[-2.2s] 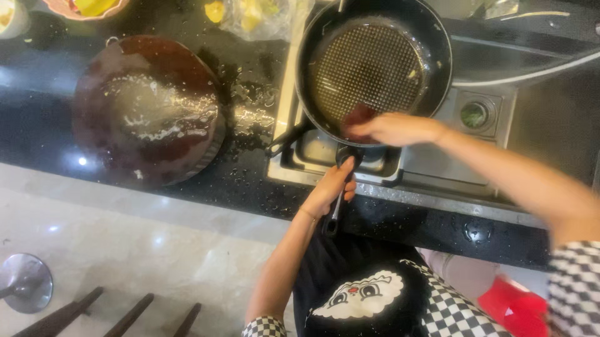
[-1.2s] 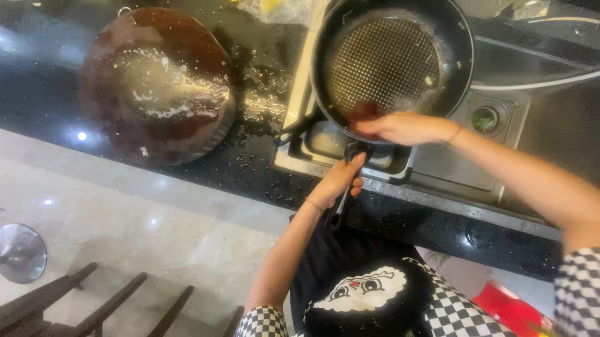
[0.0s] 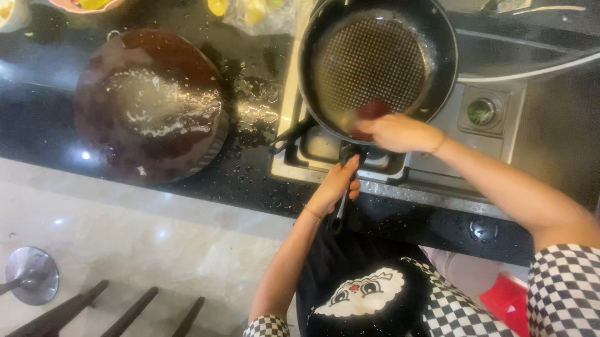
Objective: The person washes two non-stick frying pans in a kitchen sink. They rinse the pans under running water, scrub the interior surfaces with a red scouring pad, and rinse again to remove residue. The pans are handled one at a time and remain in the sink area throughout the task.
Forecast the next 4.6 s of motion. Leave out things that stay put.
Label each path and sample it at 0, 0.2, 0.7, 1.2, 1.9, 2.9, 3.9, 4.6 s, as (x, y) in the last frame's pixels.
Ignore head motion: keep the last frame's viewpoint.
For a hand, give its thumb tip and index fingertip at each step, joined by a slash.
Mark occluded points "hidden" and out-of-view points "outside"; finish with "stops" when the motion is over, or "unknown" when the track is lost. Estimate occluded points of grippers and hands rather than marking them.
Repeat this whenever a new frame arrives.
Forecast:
large black non-stick frying pan: (378, 64) (379, 65) (385, 68) (384, 67) (377, 69) (383, 66) (385, 90) (438, 90)
dark red scouring pad: (371, 116) (333, 90) (413, 50) (361, 118) (406, 115) (423, 32) (521, 120) (478, 157)
left hand: (356, 157)/(355, 171) (358, 158)/(357, 171) (358, 158)/(355, 172) (359, 158)/(357, 171) (355, 158)/(356, 171) (355, 159)/(354, 171) (359, 199)/(353, 197) (364, 200)/(350, 187)
right hand: (382, 133)/(363, 128) (336, 109)/(319, 96) (412, 73)/(404, 65) (367, 134)/(355, 132) (416, 133)/(415, 127) (412, 60)/(411, 46) (538, 108)/(530, 94) (551, 54)/(564, 43)

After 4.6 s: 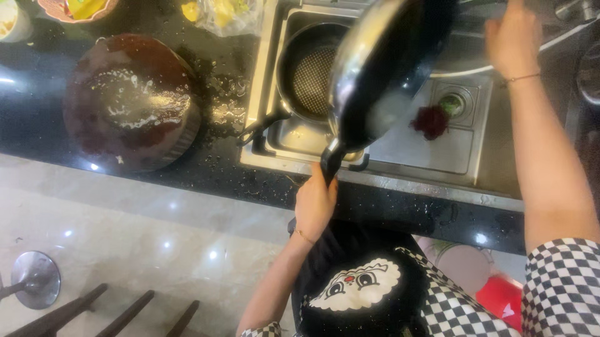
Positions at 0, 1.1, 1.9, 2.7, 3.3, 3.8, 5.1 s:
large black non-stick frying pan: (389, 66) (364, 66) (375, 66) (377, 64) (382, 63) (381, 65) (376, 77)
left hand: (334, 179)/(320, 167) (335, 174)/(328, 164) (330, 169)/(331, 158) (330, 169)/(332, 158) (325, 158)/(327, 150) (330, 150)/(325, 156) (322, 161)/(312, 166)
right hand: (499, 26)/(509, 14) (501, 18)/(508, 0) (352, 35)/(345, 30) (331, 44)/(320, 51) (325, 43)/(318, 60) (346, 16)/(338, 29) (449, 44)/(447, 40)

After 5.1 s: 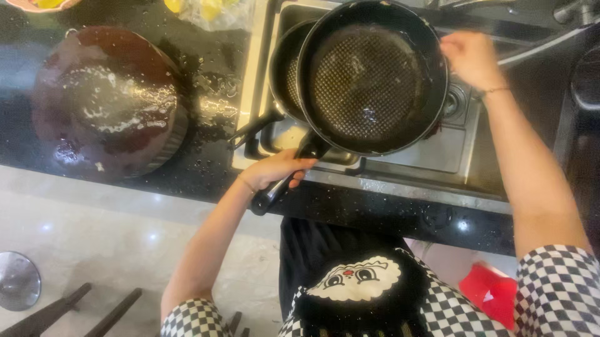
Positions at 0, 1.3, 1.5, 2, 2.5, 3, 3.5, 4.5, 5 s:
large black non-stick frying pan: (372, 78) (424, 124) (419, 113) (437, 86) (483, 77) (481, 74) (375, 70) (325, 70) (318, 72)
left hand: (315, 162)/(305, 166) (371, 194)/(361, 203) (349, 193)/(331, 198) (314, 153)/(319, 133) (335, 124)/(337, 103) (329, 134)/(332, 116) (284, 162)/(277, 143) (269, 167)/(256, 156) (261, 166)/(246, 155)
right hand: (446, 46)/(443, 42) (450, 131)/(448, 128) (444, 124)/(446, 120) (507, 106)/(518, 100) (571, 106)/(595, 94) (562, 96)/(574, 89) (464, 57)/(474, 51) (427, 77)/(428, 76) (428, 133)/(434, 123)

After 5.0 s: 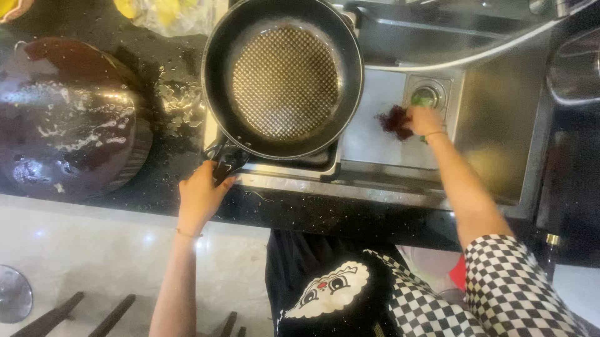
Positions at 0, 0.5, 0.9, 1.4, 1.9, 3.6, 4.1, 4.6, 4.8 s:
large black non-stick frying pan: (283, 77) (288, 75) (295, 76) (299, 79) (304, 88) (291, 46) (279, 39) (292, 53) (299, 55)
dark red scouring pad: (397, 122) (405, 88) (409, 86) (425, 27) (304, 68) stops
left hand: (233, 178)/(217, 167) (238, 177)/(221, 167) (246, 170)/(228, 160) (253, 176)/(235, 164) (264, 180)/(260, 181) (250, 155)/(255, 144) (216, 145)/(248, 137) (214, 151)/(250, 143) (217, 148)/(255, 142)
right hand: (404, 127)/(410, 117) (433, 78)/(427, 79) (439, 74)/(426, 69) (455, 15)/(456, 16) (308, 51)/(305, 42) outside unknown

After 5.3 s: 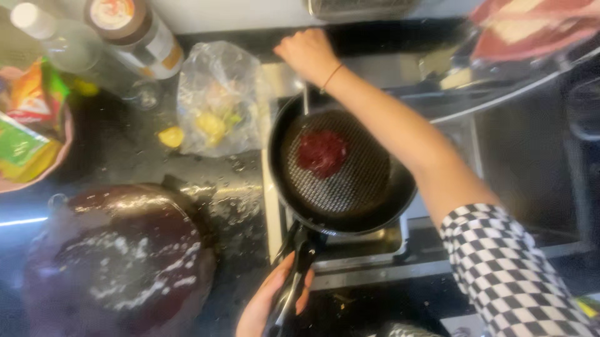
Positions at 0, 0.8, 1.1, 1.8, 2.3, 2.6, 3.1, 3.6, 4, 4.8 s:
large black non-stick frying pan: (342, 159) (350, 159) (350, 164) (363, 168) (358, 161) (359, 159) (359, 168) (365, 173) (356, 175) (357, 171)
dark red scouring pad: (322, 153) (322, 153) (322, 153) (301, 124) (342, 184) (297, 143) (335, 187) (347, 140) (298, 151) (306, 113)
left hand: (279, 273)/(305, 250) (288, 267)/(313, 247) (303, 278)/(319, 256) (315, 277)/(319, 269) (322, 274)/(324, 269) (323, 266)/(325, 264) (315, 260)/(322, 283) (314, 261)/(319, 287) (316, 268)/(318, 292) (314, 262)/(318, 284)
right hand: (278, 51)/(292, 55) (279, 53)/(296, 52) (279, 55)/(291, 48) (325, 149)/(303, 144) (366, 214)/(354, 207) (332, 166)/(312, 162) (366, 216)/(345, 211) (368, 176)/(346, 163) (318, 184)/(301, 177) (325, 142)/(313, 135)

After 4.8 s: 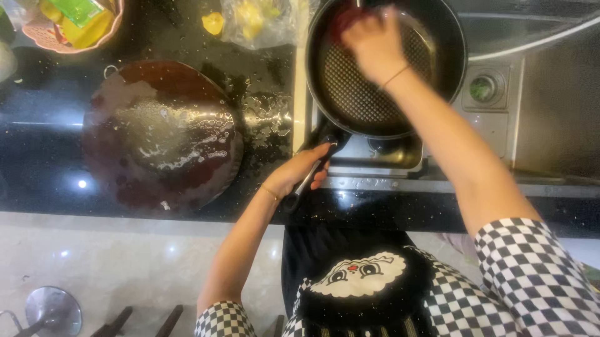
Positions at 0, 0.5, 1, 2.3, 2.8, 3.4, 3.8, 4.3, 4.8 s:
dark red scouring pad: (350, 26) (336, 84) (406, 96) (382, 90) (398, 15) hidden hidden hidden (398, 128)
left hand: (326, 146)/(325, 167) (329, 145)/(327, 167) (327, 142)/(326, 167) (332, 141)/(331, 165) (332, 143)/(330, 167) (331, 135)/(331, 163) (313, 124)/(328, 163) (314, 123)/(334, 160) (329, 138)/(329, 161)
right hand: (362, 45)/(351, 38) (347, 103)/(330, 91) (407, 115)/(398, 107) (394, 106)/(378, 94) (409, 32)/(408, 21) (326, 86)/(332, 83) (347, 125)/(355, 121) (319, 120)/(324, 89) (408, 128)/(412, 125)

